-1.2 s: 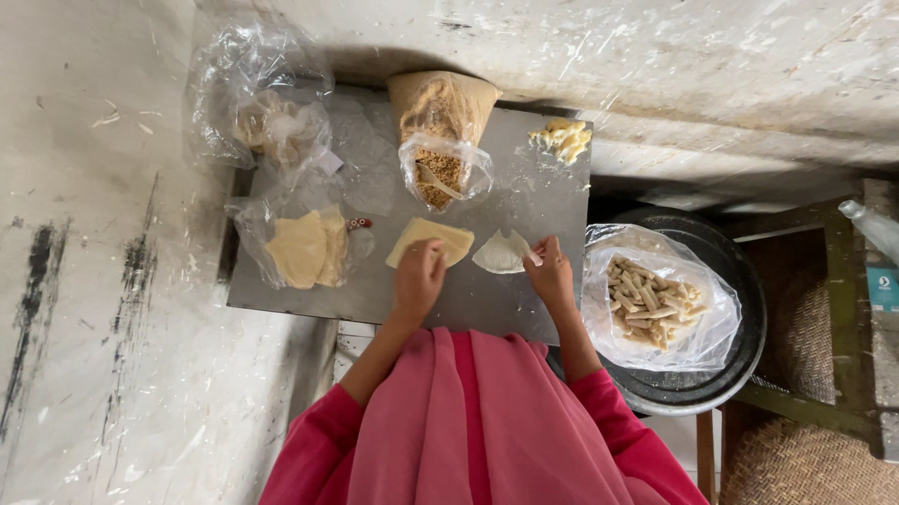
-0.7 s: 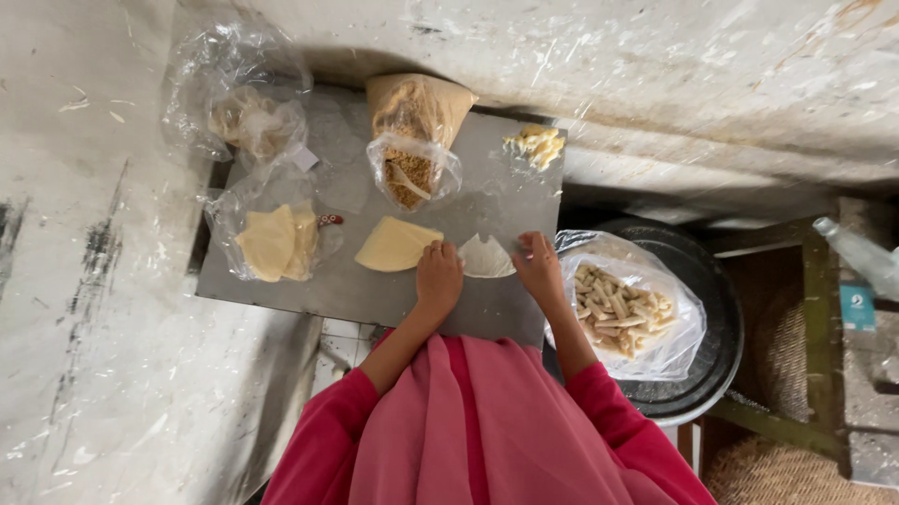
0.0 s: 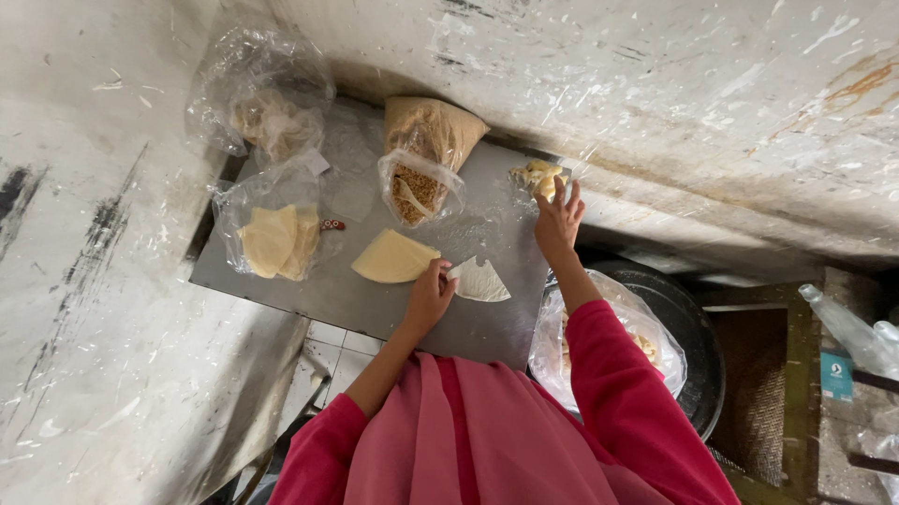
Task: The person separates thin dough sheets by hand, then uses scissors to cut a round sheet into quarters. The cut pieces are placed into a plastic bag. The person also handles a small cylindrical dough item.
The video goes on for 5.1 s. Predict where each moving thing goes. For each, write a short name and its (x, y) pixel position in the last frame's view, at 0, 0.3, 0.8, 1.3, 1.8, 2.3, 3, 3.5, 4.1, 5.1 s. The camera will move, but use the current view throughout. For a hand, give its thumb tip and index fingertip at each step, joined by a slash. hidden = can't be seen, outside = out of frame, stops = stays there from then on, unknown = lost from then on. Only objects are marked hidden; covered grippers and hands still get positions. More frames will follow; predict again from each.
thin pale dough wrapper wedge: (480, 282) (479, 280) (471, 288) (472, 286) (471, 288) (469, 286) (470, 278) (466, 284) (455, 286) (465, 281)
small translucent plastic spoon: (410, 196) (410, 196) (410, 196) (410, 196) (410, 196) (410, 196) (410, 196) (410, 196) (410, 196) (454, 240)
right hand: (550, 218)/(536, 193) (524, 234)/(517, 227) (498, 290)/(490, 267) (509, 296)/(486, 269) (492, 308)/(472, 273) (511, 275)/(475, 249) (541, 219)/(523, 207) (495, 289)/(469, 263) (442, 241)/(451, 225) (488, 255)/(484, 250)

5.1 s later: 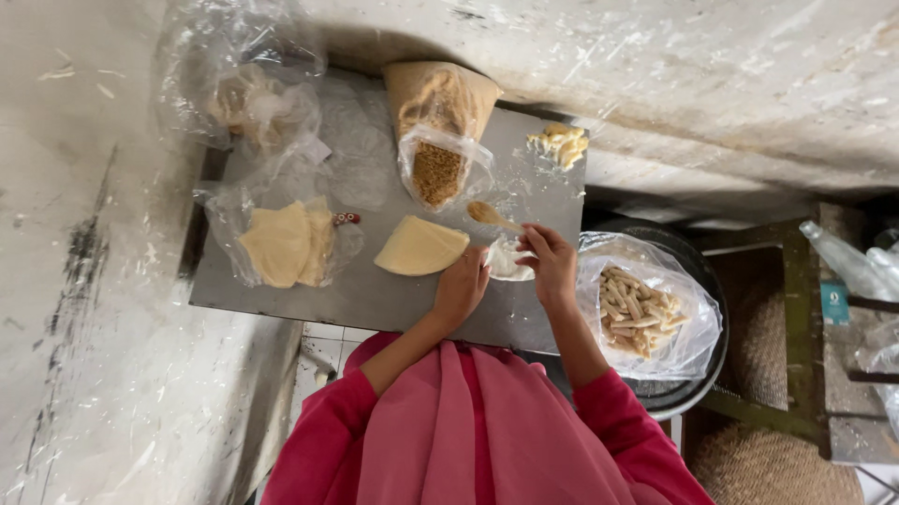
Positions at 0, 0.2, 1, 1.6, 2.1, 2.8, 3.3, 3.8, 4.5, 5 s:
small translucent plastic spoon: (496, 219) (524, 260) (537, 269) (468, 178) stops
left hand: (489, 268)/(484, 251) (490, 267)/(485, 251) (494, 271)/(485, 253) (490, 274)/(484, 256) (489, 280)/(495, 262) (495, 280)/(502, 273) (497, 267)/(490, 253) (495, 270)/(498, 265) (500, 261)/(493, 260) (488, 268)/(496, 245)
right hand: (532, 232)/(525, 226) (558, 272)/(551, 265) (570, 284)/(566, 276) (511, 217)/(516, 197) (528, 280)/(546, 273) (510, 278)/(510, 268) (506, 268)/(511, 254) (516, 275)/(519, 267) (514, 264)/(516, 258) (528, 285)/(517, 250)

